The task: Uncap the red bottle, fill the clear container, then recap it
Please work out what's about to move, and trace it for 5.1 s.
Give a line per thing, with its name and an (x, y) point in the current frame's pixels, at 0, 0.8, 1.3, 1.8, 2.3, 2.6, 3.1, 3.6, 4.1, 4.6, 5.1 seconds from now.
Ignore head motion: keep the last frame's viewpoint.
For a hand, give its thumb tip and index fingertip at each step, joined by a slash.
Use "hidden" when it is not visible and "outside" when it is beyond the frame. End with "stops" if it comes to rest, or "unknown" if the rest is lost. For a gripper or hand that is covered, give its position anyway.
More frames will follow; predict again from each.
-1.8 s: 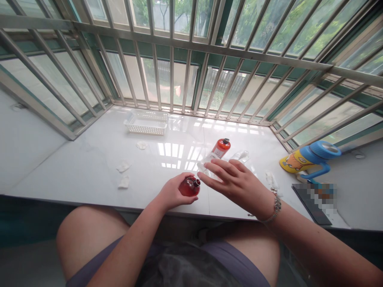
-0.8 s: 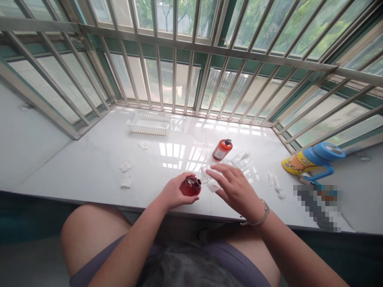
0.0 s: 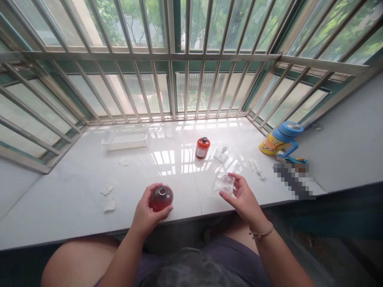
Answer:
dark red bottle: (160, 199) (188, 205) (190, 204) (192, 204) (192, 203) (193, 203) (192, 203) (191, 203) (185, 201) (144, 196) (136, 178)
clear square container: (224, 184) (211, 197) (209, 197) (206, 196) (206, 197) (206, 197) (204, 199) (203, 201) (202, 191) (230, 193) (233, 187)
left hand: (171, 205)/(160, 186) (201, 221)/(190, 192) (203, 219)/(191, 191) (206, 221)/(193, 191) (206, 220)/(193, 191) (206, 220)/(192, 191) (205, 220)/(192, 192) (205, 219)/(191, 192) (197, 216)/(184, 189) (155, 198)/(141, 184) (147, 176)/(129, 169)
right hand: (222, 191)/(228, 175) (217, 208)/(198, 189) (216, 209)/(193, 190) (215, 207)/(192, 192) (214, 207)/(190, 193) (214, 208)/(188, 194) (211, 207)/(185, 197) (206, 202)/(186, 200) (212, 201)/(191, 180) (231, 199)/(232, 183) (236, 191)/(239, 177)

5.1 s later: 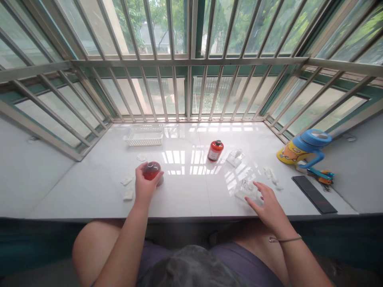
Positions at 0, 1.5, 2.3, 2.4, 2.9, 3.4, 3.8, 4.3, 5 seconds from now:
dark red bottle: (153, 172) (160, 165) stops
small white wipe: (128, 195) (132, 195) (148, 191) (154, 193) (185, 184) (215, 198) (184, 190) (168, 183) (174, 186)
left hand: (162, 172)/(147, 164) (136, 192)/(132, 192) (148, 194)/(150, 194) (155, 195)/(157, 195) (189, 189)/(192, 192) (214, 198)/(214, 201) (181, 188)/(181, 187) (170, 185)/(169, 184) (172, 186)/(176, 189)
right hand: (248, 197)/(253, 183) (271, 193)/(271, 189) (269, 190)/(270, 188) (271, 189)/(272, 188) (269, 189)/(270, 189) (267, 189)/(268, 189) (266, 189)/(266, 189) stops

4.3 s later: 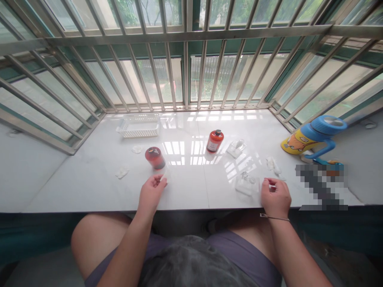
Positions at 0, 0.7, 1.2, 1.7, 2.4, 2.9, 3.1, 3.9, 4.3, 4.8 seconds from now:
small white wipe: (163, 176) (170, 179) (195, 176) (219, 163) (181, 163) hidden hidden hidden (190, 171) (180, 183)
left hand: (166, 178)/(164, 177) (169, 179)/(173, 181) (191, 177)/(195, 180) (217, 171)/(219, 174) (179, 166)/(182, 168) (194, 161)/(198, 163) (216, 166)/(219, 169) (216, 177)/(218, 180) (187, 175)/(192, 174) (212, 190)/(216, 192)

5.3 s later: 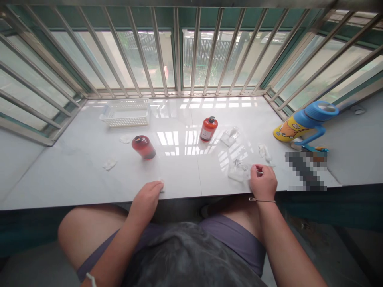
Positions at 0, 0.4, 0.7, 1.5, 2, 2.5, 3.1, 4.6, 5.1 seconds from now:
dark red bottle: (144, 147) (144, 147) (144, 147) (170, 164) (183, 175) stops
white pump dispenser top: (268, 157) (268, 157) (268, 157) (273, 160) (282, 163) (211, 175) (188, 174) (184, 172) (184, 171)
small white wipe: (162, 186) (110, 182) (104, 171) (96, 181) stops
left hand: (158, 190)/(165, 186) (108, 182)/(113, 181) (107, 169)/(109, 166) (178, 166)/(173, 154) (190, 179)/(186, 165) (191, 179)/(186, 164) (191, 180)/(187, 166) (192, 179)/(187, 166) (190, 178)/(184, 163)
right hand: (254, 168)/(254, 168) (253, 168)/(254, 169) (253, 168)/(254, 168) (268, 160)/(275, 158) (272, 157)/(278, 156) (216, 177)/(210, 172) (193, 178)/(184, 173) (183, 177)/(191, 155) (180, 176)/(189, 164)

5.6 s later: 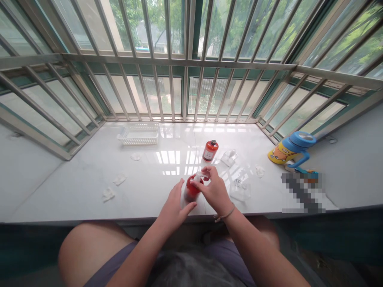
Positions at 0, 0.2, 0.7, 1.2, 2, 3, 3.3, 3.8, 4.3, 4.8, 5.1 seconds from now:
dark red bottle: (193, 188) (201, 176) (202, 176) (191, 191) (192, 192) (190, 193) (190, 193) (191, 193) (190, 193) (189, 190) (184, 179)
clear square container: (240, 190) (240, 190) (240, 190) (240, 190) (240, 190) (240, 190) (240, 190) (240, 190) (240, 190) (235, 189) (218, 195)
white pump dispenser top: (198, 178) (206, 166) (206, 168) (191, 186) (192, 187) (200, 182) (199, 184) (244, 178) (254, 182) (238, 187) (218, 190)
left hand: (193, 202)/(185, 182) (181, 205)/(185, 203) (185, 209)/(183, 198) (198, 198)/(195, 182) (199, 198)/(185, 178) (200, 199)/(188, 179) (199, 198)/(189, 180) (199, 199)/(189, 180) (199, 197)/(189, 180) (197, 192)/(189, 178) (195, 182)/(182, 169)
right hand: (194, 181)/(202, 172) (202, 169)/(210, 161) (201, 171)/(210, 164) (187, 193)/(197, 185) (187, 195)/(196, 175) (200, 189)/(209, 172) (198, 191)/(208, 173) (239, 181)/(253, 172) (252, 187)/(268, 181) (235, 190)/(242, 182) (217, 194)/(220, 186)

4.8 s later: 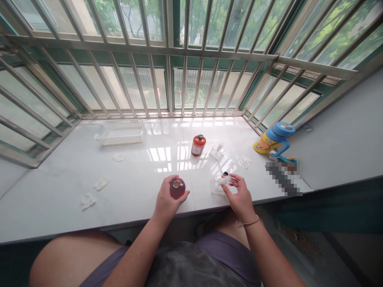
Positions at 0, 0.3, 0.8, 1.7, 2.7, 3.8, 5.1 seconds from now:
dark red bottle: (177, 188) (172, 177) (171, 179) (171, 179) (171, 179) (171, 179) (190, 186)
clear square container: (220, 186) (203, 193) (201, 199) (201, 195) (201, 195) (210, 165) (210, 164)
white pump dispenser top: (226, 181) (207, 186) (204, 187) (202, 187) (203, 187) (216, 158) (213, 156)
small black bottle cap: (226, 174) (226, 174) (226, 174) (226, 174) (226, 174) hidden (196, 182)
left hand: (186, 190)/(176, 177) (183, 180)/(169, 167) (200, 204)/(202, 193) (202, 198)/(198, 180) (201, 197)/(197, 180) (194, 205)/(197, 196) (194, 189)/(192, 173)
right hand: (223, 185)/(230, 176) (206, 190)/(209, 181) (204, 191)/(206, 181) (205, 191)/(203, 179) (204, 192)/(209, 178) (219, 164)/(222, 159) (201, 188)/(195, 178)

